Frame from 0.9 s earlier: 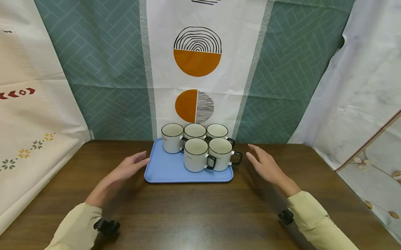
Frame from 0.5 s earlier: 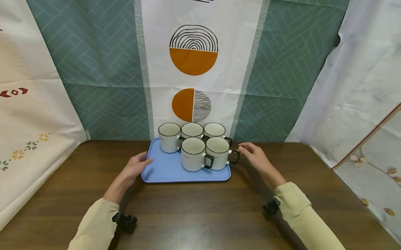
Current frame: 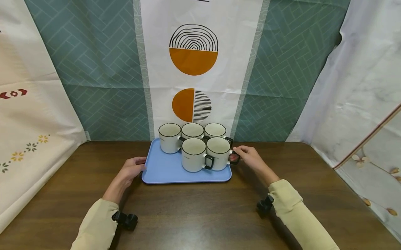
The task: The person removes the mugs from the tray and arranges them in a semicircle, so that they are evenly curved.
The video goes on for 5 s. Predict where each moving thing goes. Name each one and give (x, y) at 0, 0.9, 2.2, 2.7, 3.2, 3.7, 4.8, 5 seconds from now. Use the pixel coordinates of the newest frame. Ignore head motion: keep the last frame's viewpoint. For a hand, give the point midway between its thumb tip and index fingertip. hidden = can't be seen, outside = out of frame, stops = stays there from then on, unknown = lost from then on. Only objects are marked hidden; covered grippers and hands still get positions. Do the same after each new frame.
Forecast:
white mug with black handle: (218, 153) (218, 153) (228, 130) (242, 124) (245, 131) (244, 138) stops
right hand: (231, 152) (232, 154) (246, 131) (258, 125) (258, 133) (256, 139) (261, 133) (258, 126)

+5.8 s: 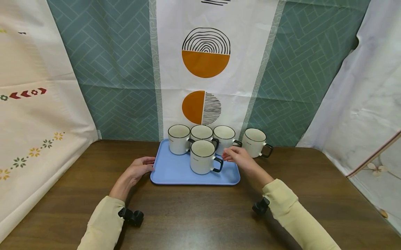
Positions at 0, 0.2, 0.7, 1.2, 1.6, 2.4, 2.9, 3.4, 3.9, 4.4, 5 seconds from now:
white mug with black handle: (202, 157) (202, 157) (202, 157) (204, 160) (209, 161) (242, 127) (275, 117) (286, 133) (281, 147) (278, 150) (275, 151)
right hand: (222, 152) (216, 157) (212, 162) (217, 163) (223, 161) (257, 128) (289, 120) (298, 135) (293, 149) (288, 155) (281, 157)

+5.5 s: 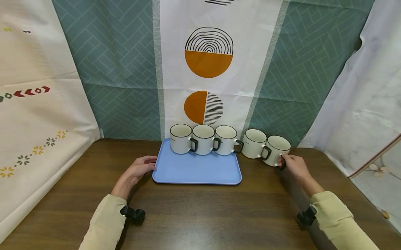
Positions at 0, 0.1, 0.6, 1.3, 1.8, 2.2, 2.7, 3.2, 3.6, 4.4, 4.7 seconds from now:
white mug with black handle: (226, 140) (226, 140) (226, 140) (226, 140) (225, 140) (225, 140) (228, 135) (244, 125) (267, 122) (306, 140) (312, 146)
right hand: (280, 158) (283, 156) (276, 139) (240, 142) (232, 143) (232, 144) (237, 139) (258, 129) (284, 125) (328, 142) (334, 150)

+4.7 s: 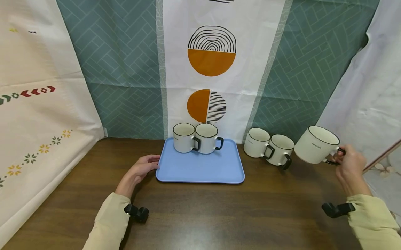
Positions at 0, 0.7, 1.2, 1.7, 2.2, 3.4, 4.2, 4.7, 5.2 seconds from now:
white mug with black handle: (316, 145) (306, 163) (301, 166) stops
white mug with black handle: (206, 138) (206, 138) (206, 138) (206, 138) (206, 138) (206, 138) (207, 139) (213, 144) (218, 145)
right hand: (339, 149) (329, 164) (321, 173) (314, 173) (315, 149) (220, 135) (216, 140) (227, 143) (232, 142)

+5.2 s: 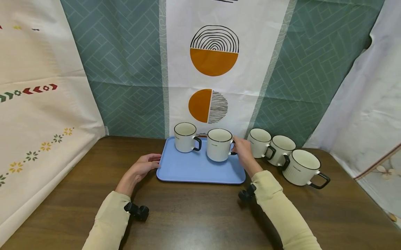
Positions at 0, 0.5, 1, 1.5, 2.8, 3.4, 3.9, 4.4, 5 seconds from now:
white mug with black handle: (219, 145) (230, 144) (249, 146) (262, 158) (295, 187) (301, 188) (306, 189) stops
right hand: (233, 142) (246, 142) (268, 146) (284, 158) (315, 189) unknown

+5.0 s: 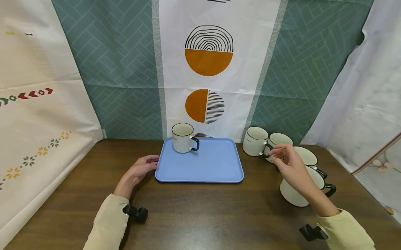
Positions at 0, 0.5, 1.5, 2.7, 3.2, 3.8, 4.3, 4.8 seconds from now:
white mug with black handle: (183, 138) (183, 138) (183, 137) (193, 151) (206, 155) (240, 161) (255, 175) (266, 185)
right hand: (271, 152) (230, 140) (191, 139) (205, 152) (220, 158) (255, 166) (272, 181) (284, 194)

